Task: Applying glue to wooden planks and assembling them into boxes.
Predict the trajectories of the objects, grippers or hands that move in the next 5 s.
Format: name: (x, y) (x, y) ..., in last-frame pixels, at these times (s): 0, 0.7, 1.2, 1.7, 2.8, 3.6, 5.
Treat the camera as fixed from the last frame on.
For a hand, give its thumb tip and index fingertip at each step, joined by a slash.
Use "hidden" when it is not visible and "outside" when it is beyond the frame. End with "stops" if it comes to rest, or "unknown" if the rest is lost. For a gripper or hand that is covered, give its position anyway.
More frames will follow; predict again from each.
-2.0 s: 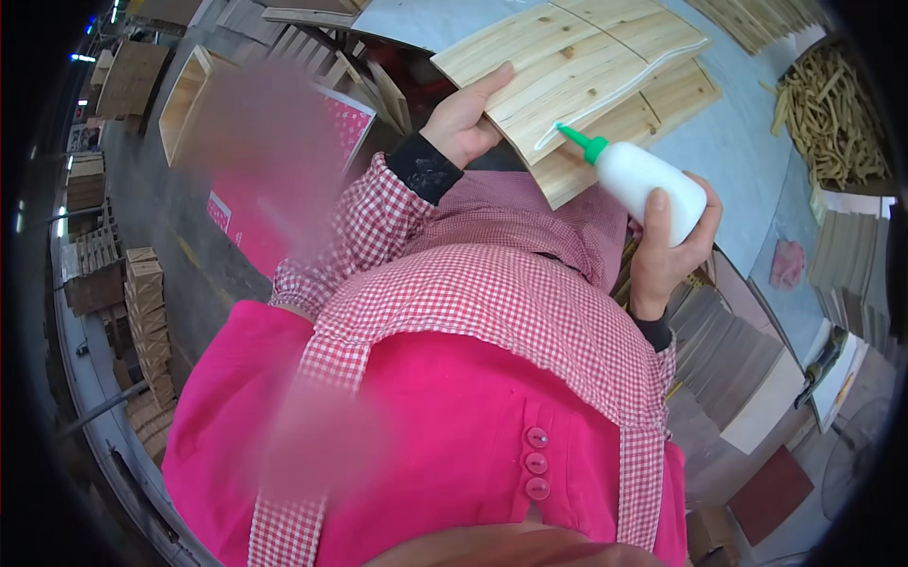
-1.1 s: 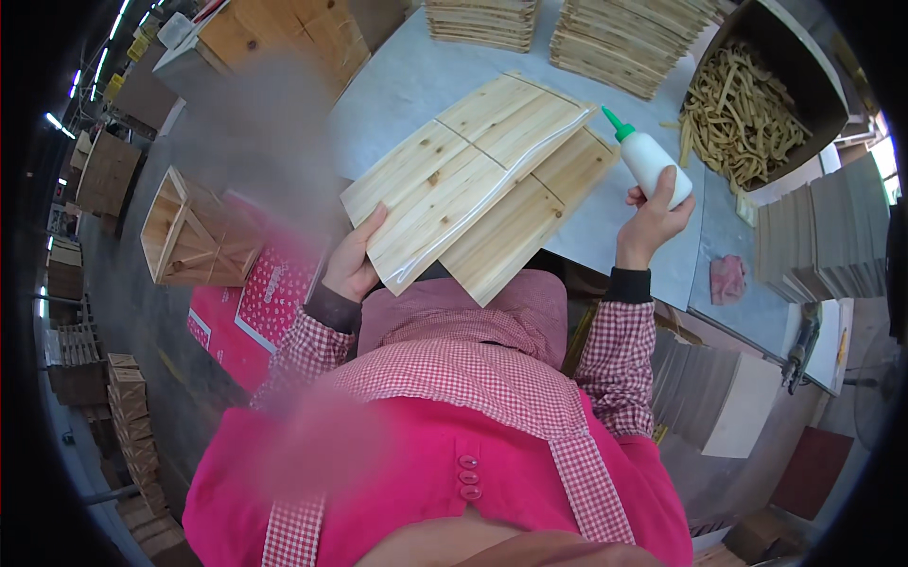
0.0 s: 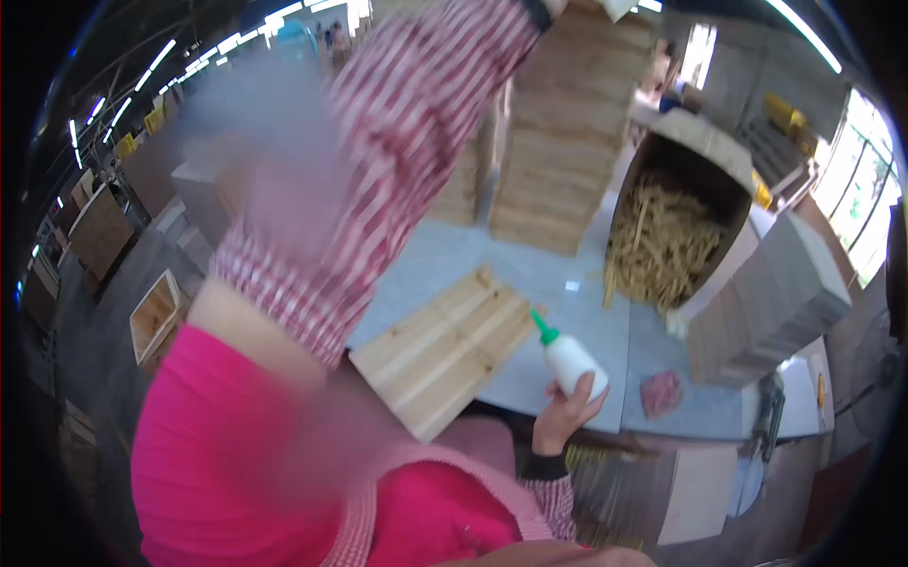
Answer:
white glue bottle with green nozzle: (573, 364) (502, 329) (498, 325) (559, 378) (568, 361) (492, 427) (596, 354)
grooved wooden plank: (616, 7) hidden hidden hidden hidden hidden outside
grooved wooden plank: (447, 350) (447, 350) (432, 358) (450, 352) (456, 343) (458, 335) (366, 293)
left hand: outside (376, 283)/(386, 286) (381, 369)/(398, 374) (403, 368)/(418, 369) (400, 355)/(417, 356) (406, 348)/(422, 345) outside
right hand: (600, 375)/(597, 370) (505, 325)/(526, 321) (495, 325)/(521, 309) (568, 374)/(579, 374) (581, 354)/(587, 359) (506, 421)/(522, 411) (619, 359)/(605, 358)

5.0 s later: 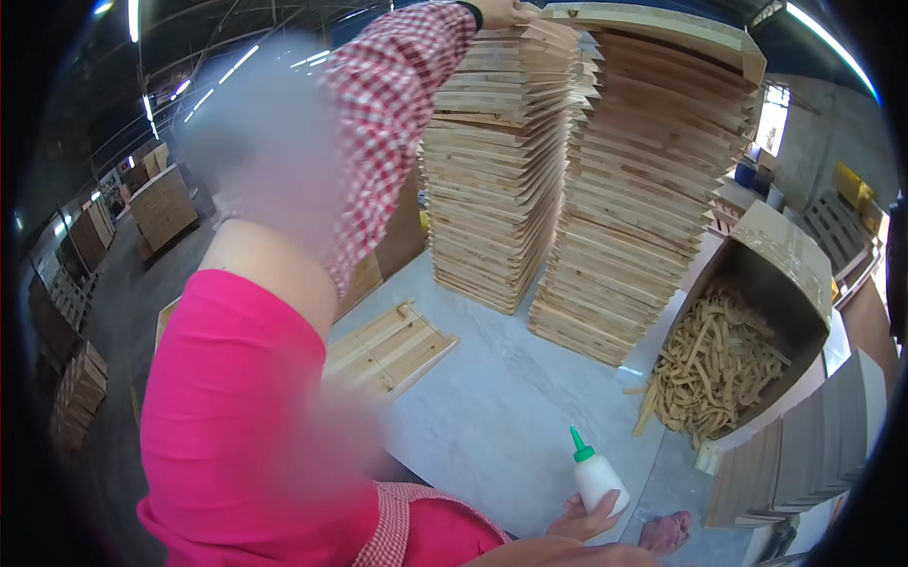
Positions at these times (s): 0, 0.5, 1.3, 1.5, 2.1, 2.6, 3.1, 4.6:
white glue bottle with green nozzle: (600, 482) (589, 475) (599, 518) (612, 523) (611, 417) (578, 396) (557, 388) (572, 510)
grooved wooden plank with dark knots: (518, 28) (484, 11) (430, 357) (479, 470) (480, 482) (458, 468) stops
grooved wooden plank: hidden (484, 24) (419, 449) (409, 560) outside hidden hidden (446, 524)
left hand: (532, 15)/(502, 11) (439, 30)/(431, 2) (338, 386)/(363, 372) (411, 467)/(430, 462) (401, 504)/(407, 514) (389, 492)/(394, 500) (389, 493)/(396, 502) (389, 485)/(402, 491)
right hand: (621, 495)/(610, 484) (614, 487)/(604, 476) (624, 541)/(611, 520) (635, 536)/(624, 520) (627, 417)/(631, 415) (590, 393)/(597, 391) (558, 384)/(585, 373) (581, 509)/(600, 504)

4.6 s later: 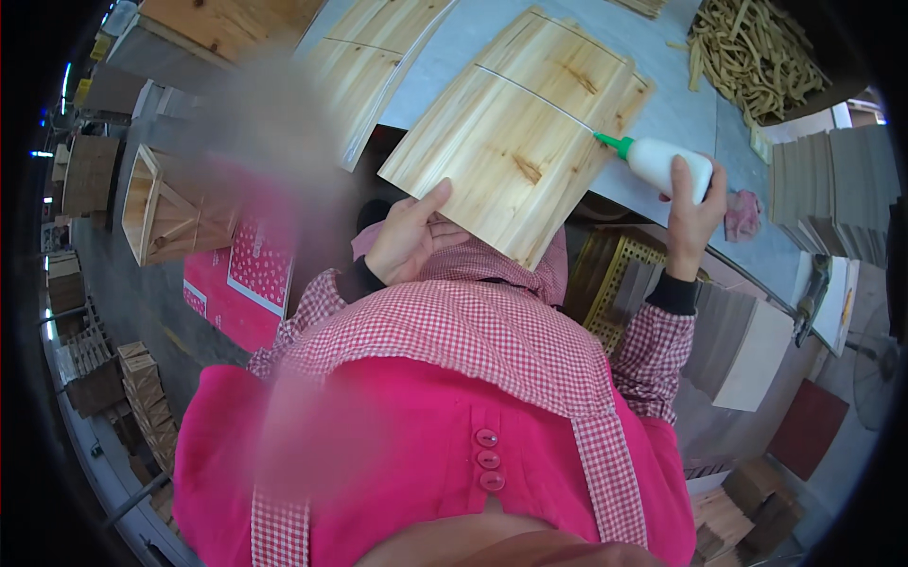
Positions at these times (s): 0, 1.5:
white glue bottle with green nozzle: (665, 166) (660, 148)
grooved wooden plank with dark knots: (511, 135) (500, 108)
left hand: (443, 183)/(457, 191) (435, 155)/(453, 143)
right hand: (679, 161)/(692, 160) (684, 143)/(684, 140)

